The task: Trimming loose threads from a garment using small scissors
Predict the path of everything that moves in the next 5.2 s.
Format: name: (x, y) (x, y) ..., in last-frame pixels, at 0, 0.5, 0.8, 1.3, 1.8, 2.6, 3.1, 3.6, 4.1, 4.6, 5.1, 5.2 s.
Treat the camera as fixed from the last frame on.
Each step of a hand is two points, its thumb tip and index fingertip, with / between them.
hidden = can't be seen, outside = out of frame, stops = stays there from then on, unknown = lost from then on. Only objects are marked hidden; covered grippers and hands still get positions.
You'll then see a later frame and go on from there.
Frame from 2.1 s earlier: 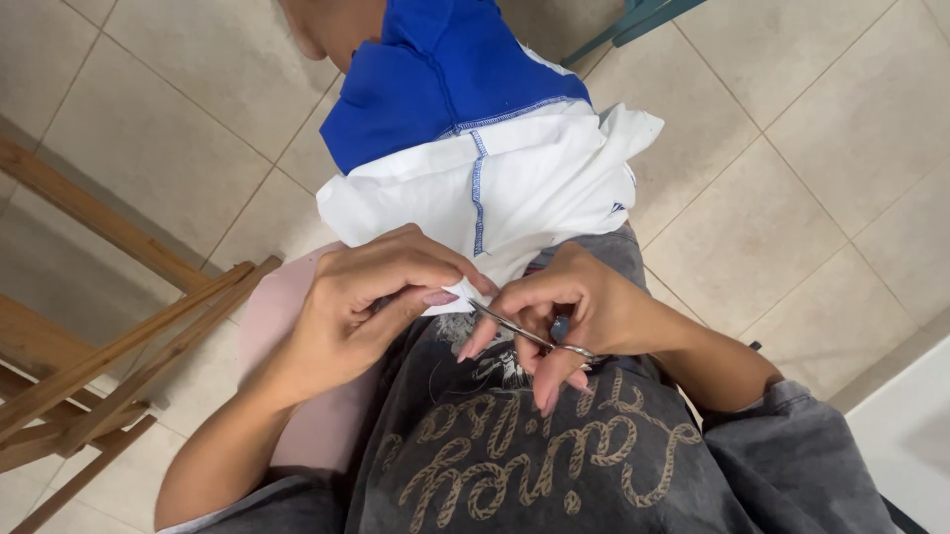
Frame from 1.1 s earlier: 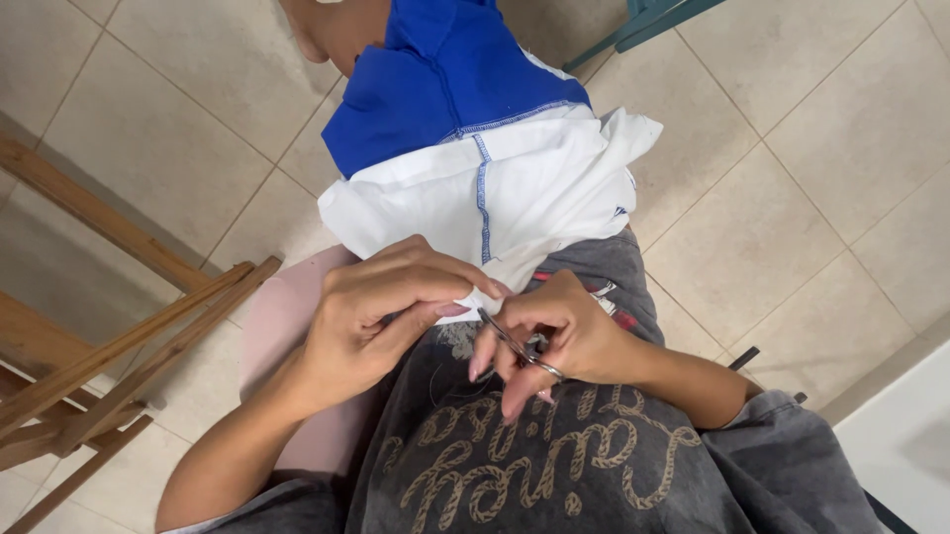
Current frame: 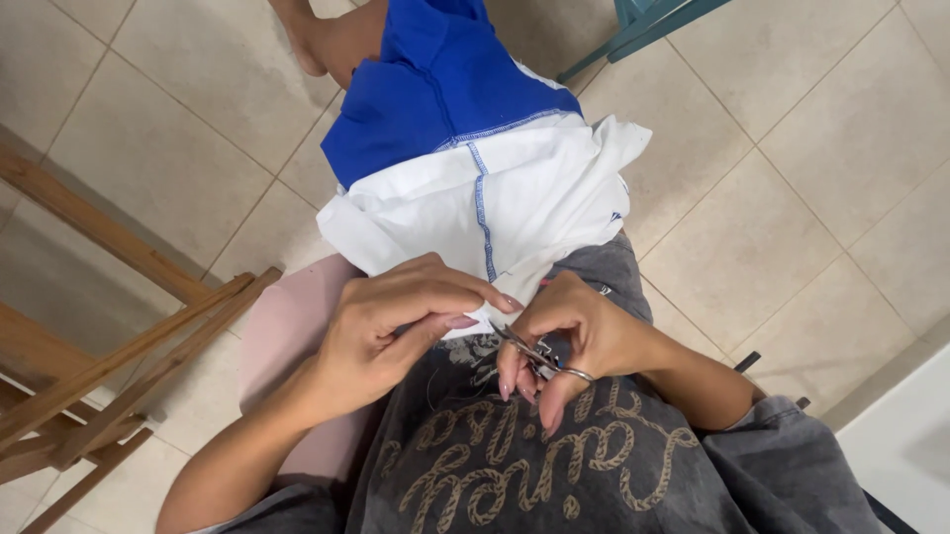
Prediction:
white and blue garment: (478, 181) (477, 185) (487, 184) (492, 204) (491, 225) (612, 321) (523, 529) (584, 410) (579, 391) stops
small metal scissors: (531, 353) (582, 304) (618, 360) (628, 403) (633, 428) (792, 367) outside (917, 303) (820, 465) (790, 405) (774, 364) (775, 328)
left hand: (465, 310)/(485, 317) (472, 313)/(461, 305) (498, 339)/(498, 312) (525, 368)/(510, 354) (542, 442)/(518, 415) unknown
right hand: (548, 435)/(505, 389) (507, 311)/(514, 290) (536, 315)/(554, 319) (566, 349)/(576, 353) (572, 369)/(582, 372) outside/(895, 401) (901, 342)/(918, 261) (754, 301)/(771, 288) (719, 346)/(733, 343) (704, 306)/(721, 324) (654, 323)/(702, 315) (647, 313)/(702, 282)

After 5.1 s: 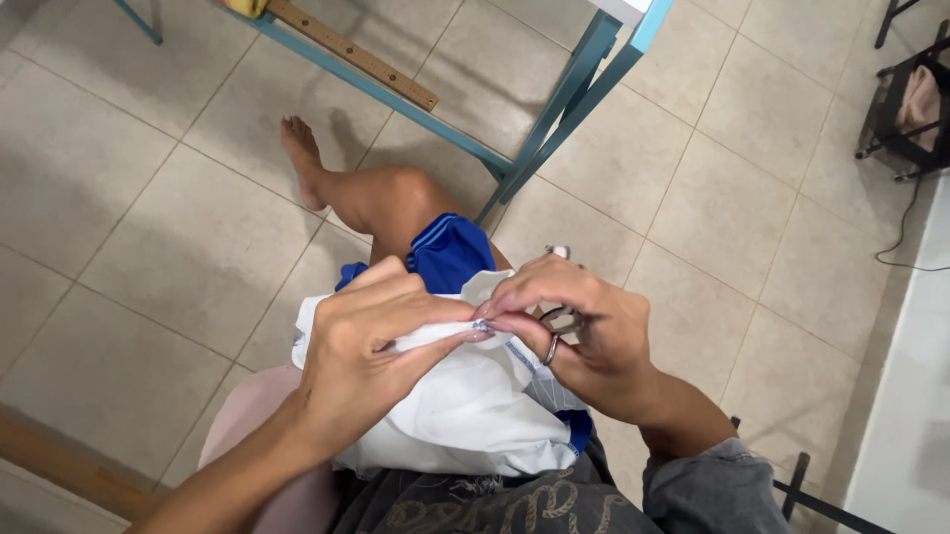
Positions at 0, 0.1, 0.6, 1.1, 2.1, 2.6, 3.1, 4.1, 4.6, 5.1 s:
white and blue garment: (453, 380) (456, 379) (450, 386) (426, 338) (432, 335) (434, 335) (434, 337) (437, 335) (438, 338) (451, 368)
small metal scissors: (558, 323) (552, 303) (531, 302) (533, 410) (540, 412) (535, 414) (530, 418) (529, 418) (524, 411) (543, 337)
left hand: (476, 328)/(486, 312) (474, 332)/(484, 323) (458, 366)/(457, 366) (448, 368)/(455, 368) (435, 367)/(459, 376) (456, 385)/(471, 380) (440, 380)/(473, 389) (465, 388)/(478, 395) (473, 393)/(477, 392) (460, 364)/(459, 350)
right hand: (491, 324)/(504, 304) (485, 318)/(500, 287) (484, 349)/(471, 296) (548, 509)/(480, 414) (531, 484)/(484, 427) (512, 475)/(513, 434) (512, 478)/(513, 440) (508, 475)/(503, 434) (498, 459)/(514, 425) (480, 377)/(488, 345)

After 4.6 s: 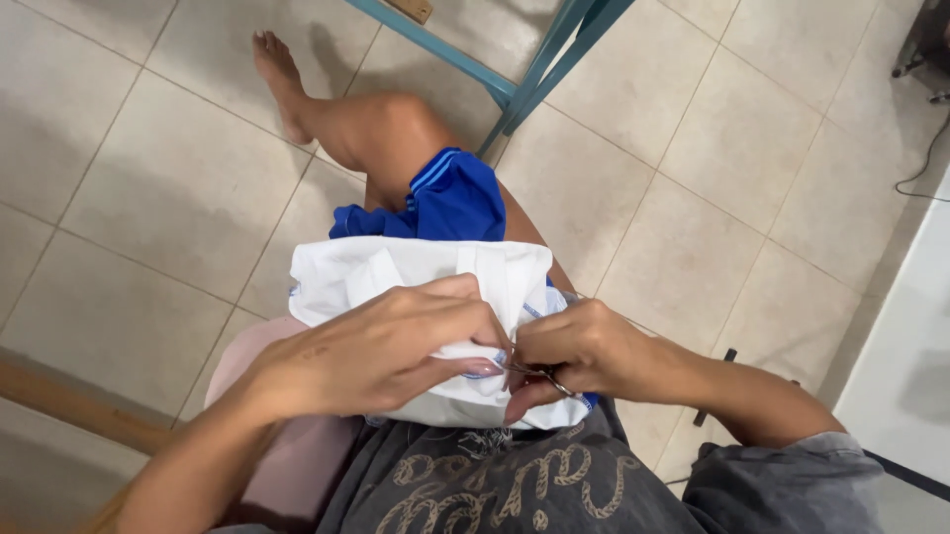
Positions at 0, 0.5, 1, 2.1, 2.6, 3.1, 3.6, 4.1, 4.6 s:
white and blue garment: (445, 304) (463, 342) (466, 342) (472, 353) (473, 341) (478, 335) (488, 329) (476, 302) (487, 299)
small metal scissors: (540, 375) (567, 302) (577, 303) (552, 292) (561, 290) (564, 276) (538, 254) (527, 288) (538, 294)
left hand: (487, 365)/(491, 361) (474, 341)/(472, 326) (457, 294)/(469, 290) (493, 319)/(474, 318) (490, 297)/(483, 283) (493, 294)/(484, 285) (476, 297)/(472, 304) (479, 338)/(475, 359) (483, 357)/(479, 355)
right hand: (513, 426)/(529, 389) (495, 347)/(503, 312) (498, 321)/(514, 263) (485, 297)/(486, 282) (489, 286)/(487, 272) (491, 277)/(496, 267) (494, 276)/(484, 272) (516, 332)/(484, 323) (495, 324)/(483, 310)

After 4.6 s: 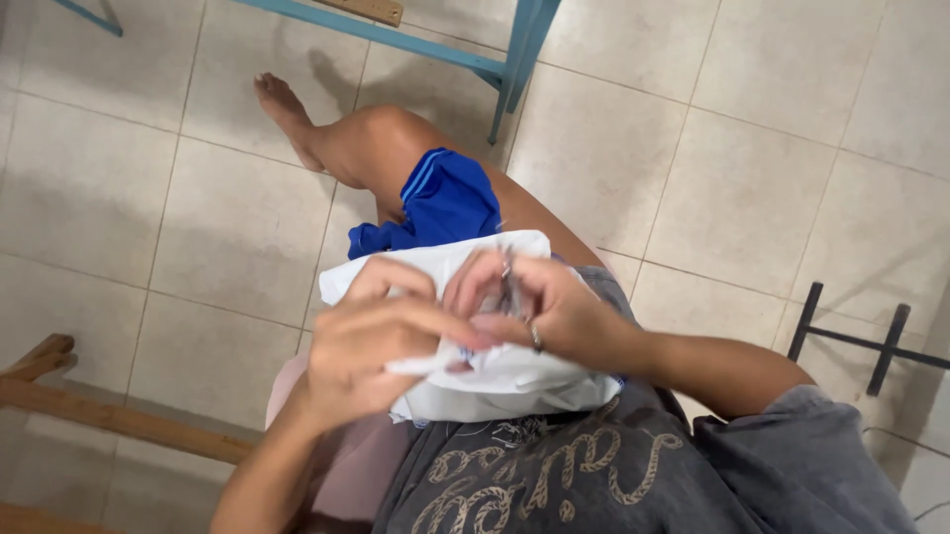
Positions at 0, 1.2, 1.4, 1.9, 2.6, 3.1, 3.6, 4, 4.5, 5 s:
white and blue garment: (460, 304) (449, 313) (448, 313) (442, 318) (446, 315) (442, 320) (448, 329) (454, 334) stops
small metal scissors: (512, 289) (530, 363) (533, 360) (529, 358) (525, 364) (525, 364) (556, 320) (511, 316) (508, 320) (529, 271)
left hand: (462, 364)/(462, 361) (457, 339)/(471, 325) (456, 336)/(470, 324) (458, 346)/(475, 335) (459, 347)/(476, 338) (463, 354)/(481, 339) (446, 329)/(445, 316) (446, 313)/(438, 305) (458, 315)/(425, 333) (442, 317)/(435, 300)
right hand: (469, 329)/(462, 315) (531, 443)/(477, 391) (528, 437)/(477, 381) (499, 409)/(524, 380) (510, 432)/(506, 393) (500, 428)/(507, 400) (512, 375)/(503, 342) (458, 297)/(451, 295) (461, 286)/(461, 284) (472, 315)/(468, 278)

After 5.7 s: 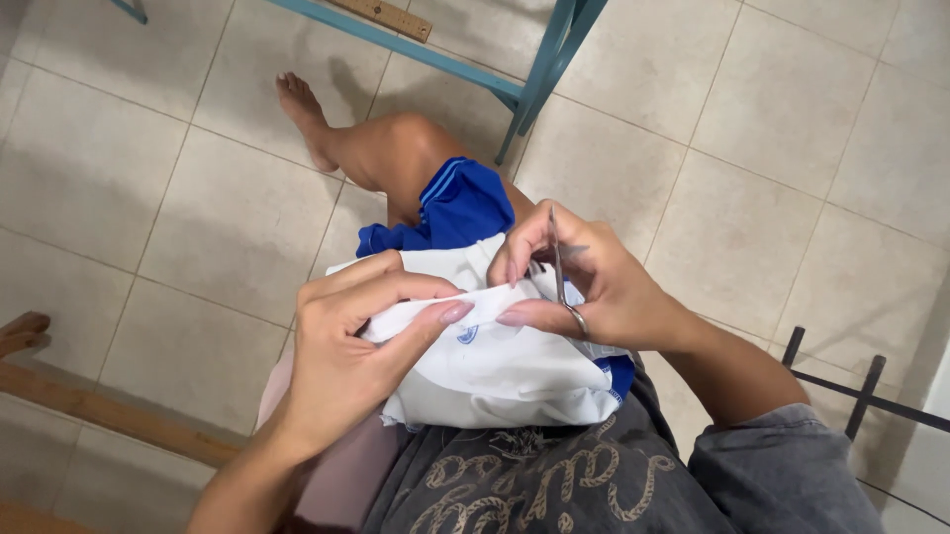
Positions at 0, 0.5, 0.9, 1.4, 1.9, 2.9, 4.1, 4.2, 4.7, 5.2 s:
white and blue garment: (481, 329) (482, 311) (452, 313) (481, 312) (478, 302) (427, 324) (433, 325) stops
small metal scissors: (560, 270) (580, 345) (571, 368) (607, 311) (602, 327) (524, 402) (529, 399) (530, 403) (532, 402) (532, 395)
left hand: (467, 301)/(457, 302) (440, 307)/(436, 308) (573, 430)/(565, 366) (502, 256)/(514, 236) (528, 303)/(504, 276) (473, 347)/(466, 386) (480, 351)/(449, 411) (479, 350)/(454, 405) (477, 350)/(464, 403) (482, 354)/(473, 398)
right hand: (503, 318)/(519, 274) (540, 287)/(543, 293) (542, 322)/(533, 314) (562, 268)/(566, 260) (556, 286)/(561, 282) (528, 489)/(474, 405) (533, 488)/(483, 409) (532, 491)/(481, 413) (537, 488)/(481, 411) (524, 475)/(486, 408)

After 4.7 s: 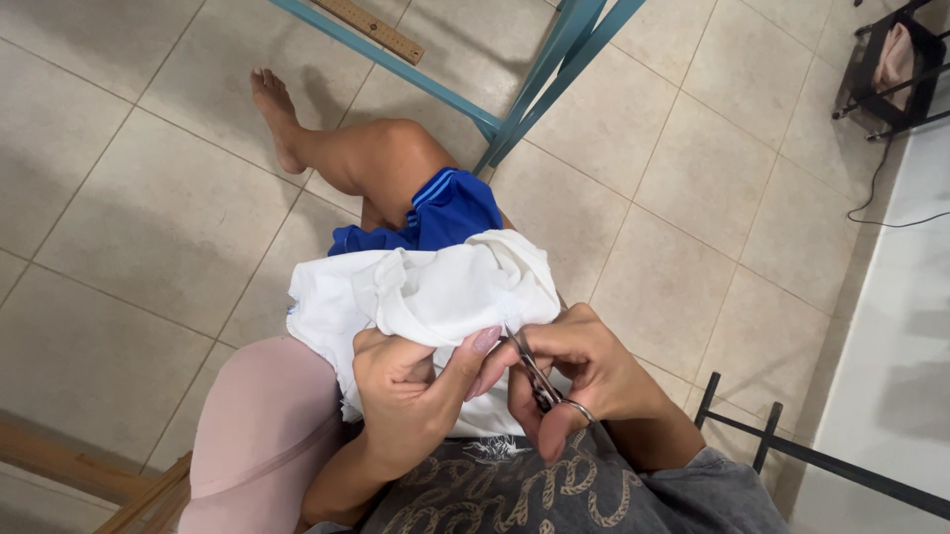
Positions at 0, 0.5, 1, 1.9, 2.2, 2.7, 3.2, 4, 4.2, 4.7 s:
left hand: (485, 326)/(464, 382) (490, 331)/(472, 377) (492, 332)/(456, 388) (489, 336)/(462, 390) (489, 337)/(478, 378) (491, 330)/(468, 374) (492, 329)/(462, 378) (493, 336)/(482, 368) (489, 341)/(495, 356) (491, 330)/(458, 376)

